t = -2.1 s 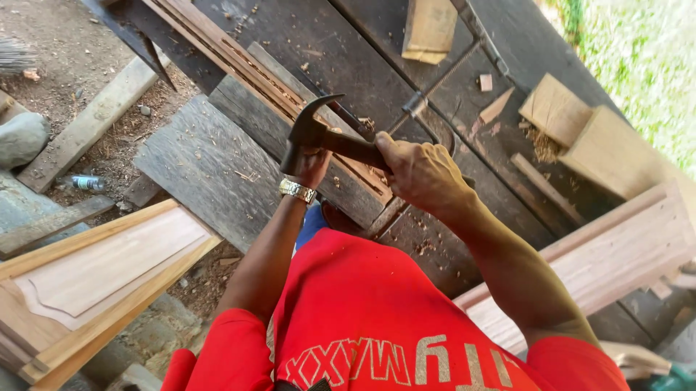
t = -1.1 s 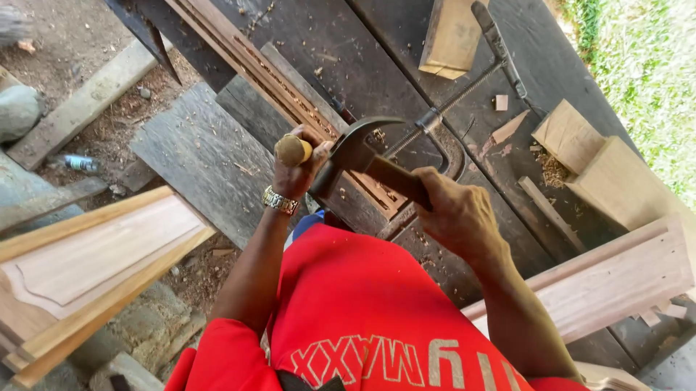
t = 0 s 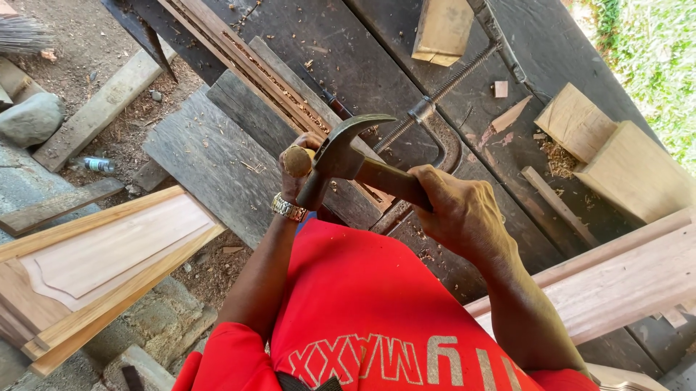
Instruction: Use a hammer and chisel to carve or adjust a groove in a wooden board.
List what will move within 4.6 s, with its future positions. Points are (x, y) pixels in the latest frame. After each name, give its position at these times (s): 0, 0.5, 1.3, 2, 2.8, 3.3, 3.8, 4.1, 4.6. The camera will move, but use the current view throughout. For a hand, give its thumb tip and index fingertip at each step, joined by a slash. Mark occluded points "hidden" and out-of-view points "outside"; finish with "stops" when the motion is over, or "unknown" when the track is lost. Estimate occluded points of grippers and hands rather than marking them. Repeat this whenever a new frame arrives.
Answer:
claw hammer with wooden handle: (376, 175) (359, 180) (358, 173) (379, 158) (366, 182) (362, 175) (376, 178) (381, 179) (374, 186)
chisel with round wooden handle: (299, 161) hidden hidden (291, 144) hidden hidden (296, 162) (299, 169) hidden
left hand: (332, 158)/(323, 150) (341, 154)/(332, 145) (352, 157)/(344, 148) (322, 148)/(317, 142) (332, 165)/(325, 144) (328, 163)/(326, 145) (324, 155)/(326, 145) (316, 164)/(323, 153) (343, 171)/(328, 154)
right hand: (418, 194)/(414, 179) (401, 192)/(399, 178) (401, 183)/(403, 171) (411, 185)/(411, 167) (408, 199)/(400, 179) (406, 188)/(401, 170) (416, 194)/(408, 175) (419, 199)/(414, 180) (416, 202)/(409, 182)

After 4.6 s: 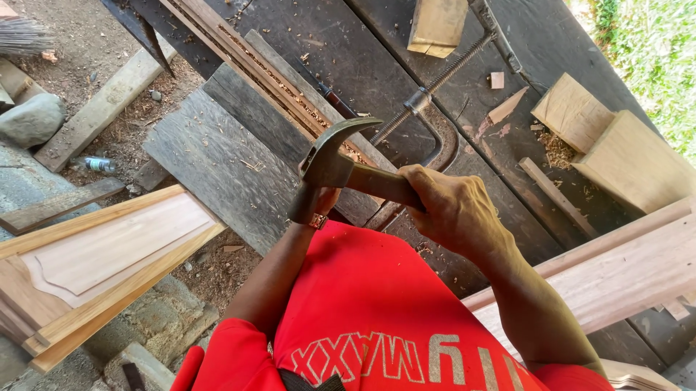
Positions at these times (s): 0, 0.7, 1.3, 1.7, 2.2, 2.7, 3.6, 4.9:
claw hammer with wooden handle: (370, 180) (368, 178) (381, 169) (373, 179) (374, 173) (384, 171) (379, 180) (380, 196)
left hand: (341, 169)/(326, 152) (350, 160)/(343, 149) (342, 169)/(337, 154) (351, 171)/(341, 160) (360, 157)/(352, 151) (344, 168)/(338, 155) (364, 171)/(362, 160) (358, 182)/(350, 171)
right hand: (413, 196)/(405, 175) (409, 191)/(412, 180) (419, 190)/(419, 173) (417, 196)/(412, 178) (415, 188)/(413, 174) (423, 190)/(423, 175) (416, 196)/(418, 180) (422, 210)/(426, 195)

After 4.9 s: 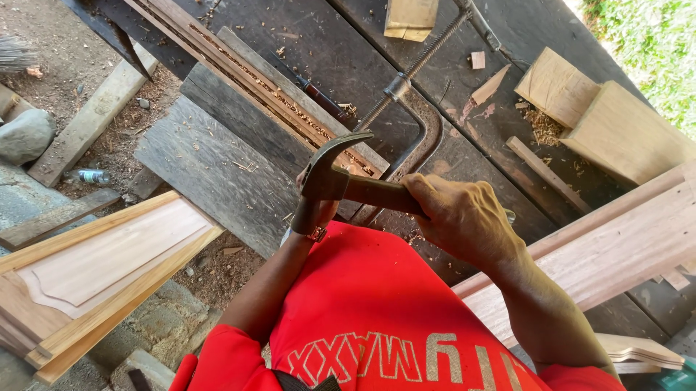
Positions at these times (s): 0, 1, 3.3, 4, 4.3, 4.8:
claw hammer with wooden handle: (368, 191) (429, 168) (468, 128) outside outside outside
chisel with round wooden handle: hidden (260, 150) outside outside outside outside
left hand: (350, 177)/(342, 167) (275, 135)/(258, 128) outside outside outside outside
right hand: (411, 202)/(413, 187) (445, 188)/(450, 175) (441, 164)/(466, 154) (168, 40)/outside (142, 25)/outside (116, 5)/outside

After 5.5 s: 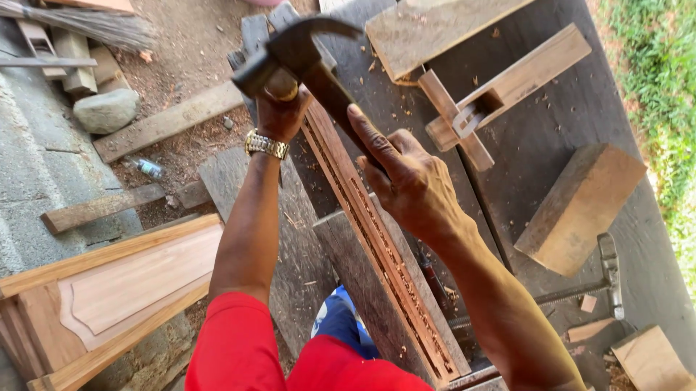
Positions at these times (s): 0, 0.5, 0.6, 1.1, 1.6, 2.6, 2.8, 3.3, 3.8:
claw hammer with wooden handle: (335, 100) (327, 114) (323, 121) (366, 155) (375, 135) (385, 151) (394, 154) (352, 158) (393, 157)
chisel with round wooden handle: (283, 87) (284, 83) (285, 82) (286, 79) (310, 106) (298, 100) (302, 102) (308, 136) (306, 101)
left hand: (307, 89)/(289, 71) (317, 94)/(313, 95) (329, 107)/(314, 95) (328, 107)/(324, 104) (321, 112)/(329, 104) (325, 115)/(325, 104) (335, 114)/(328, 101) (339, 125)/(328, 114) (335, 119)/(327, 107)
right hand: (360, 166)/(357, 112) (355, 175)/(356, 132) (363, 175)/(345, 135) (394, 215)/(394, 166) (392, 198)/(408, 148) (409, 213)/(414, 167) (412, 216)/(426, 167) (382, 208)/(373, 164) (415, 217)/(426, 168)

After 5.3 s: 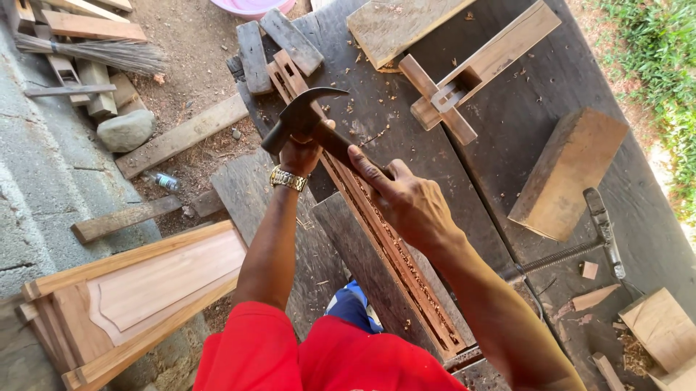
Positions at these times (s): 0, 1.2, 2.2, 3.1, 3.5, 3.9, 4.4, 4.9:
claw hammer with wooden handle: (335, 146) (357, 144) (372, 153) (376, 152) (381, 151) (359, 164) (369, 166) (404, 165)
chisel with round wooden handle: (300, 137) (289, 116) (301, 119) (303, 120) (316, 142) (319, 160) (294, 135) (331, 151)
left hand: (333, 129)/(323, 126) (322, 127)/(320, 124) (329, 133)/(327, 126) (333, 138)/(334, 128) (332, 146)/(335, 142) (345, 147)/(345, 135) (321, 140)/(319, 134) (352, 148)/(343, 140)
right hand: (374, 191)/(354, 151) (392, 194)/(387, 151) (403, 202)/(397, 157) (402, 205)/(401, 161) (408, 208)/(412, 157) (398, 208)/(384, 168) (401, 213)/(392, 171) (423, 217)/(431, 172)

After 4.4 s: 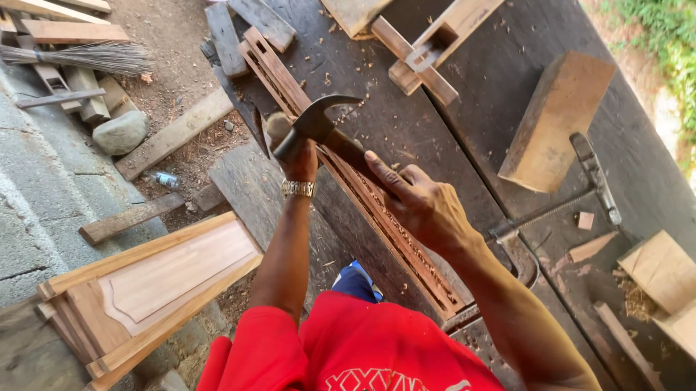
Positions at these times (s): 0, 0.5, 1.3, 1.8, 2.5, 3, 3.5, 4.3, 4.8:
claw hammer with wooden handle: (348, 151) (380, 147) (355, 163) (383, 165) (359, 170) (365, 177) (398, 184) (377, 194) (394, 184)
chisel with round wooden handle: (281, 128) (318, 140) (314, 160) (311, 158) (306, 156) (293, 126) (314, 131) (313, 140) (313, 146)
left hand: (309, 130)/(305, 125) (339, 136)/(329, 128) (343, 155)/(338, 140) (337, 142)/(328, 129) (337, 150)/(331, 140) (337, 131)/(326, 126) (347, 146)/(338, 128) (344, 153)/(334, 139) (302, 135)/(317, 126)
right hand: (387, 197)/(371, 154) (406, 198)/(406, 151) (392, 207)/(376, 167) (409, 214)/(413, 172) (398, 218)/(386, 175) (401, 223)/(401, 173) (422, 226)/(432, 180) (397, 226)/(411, 181) (417, 222)/(425, 197)

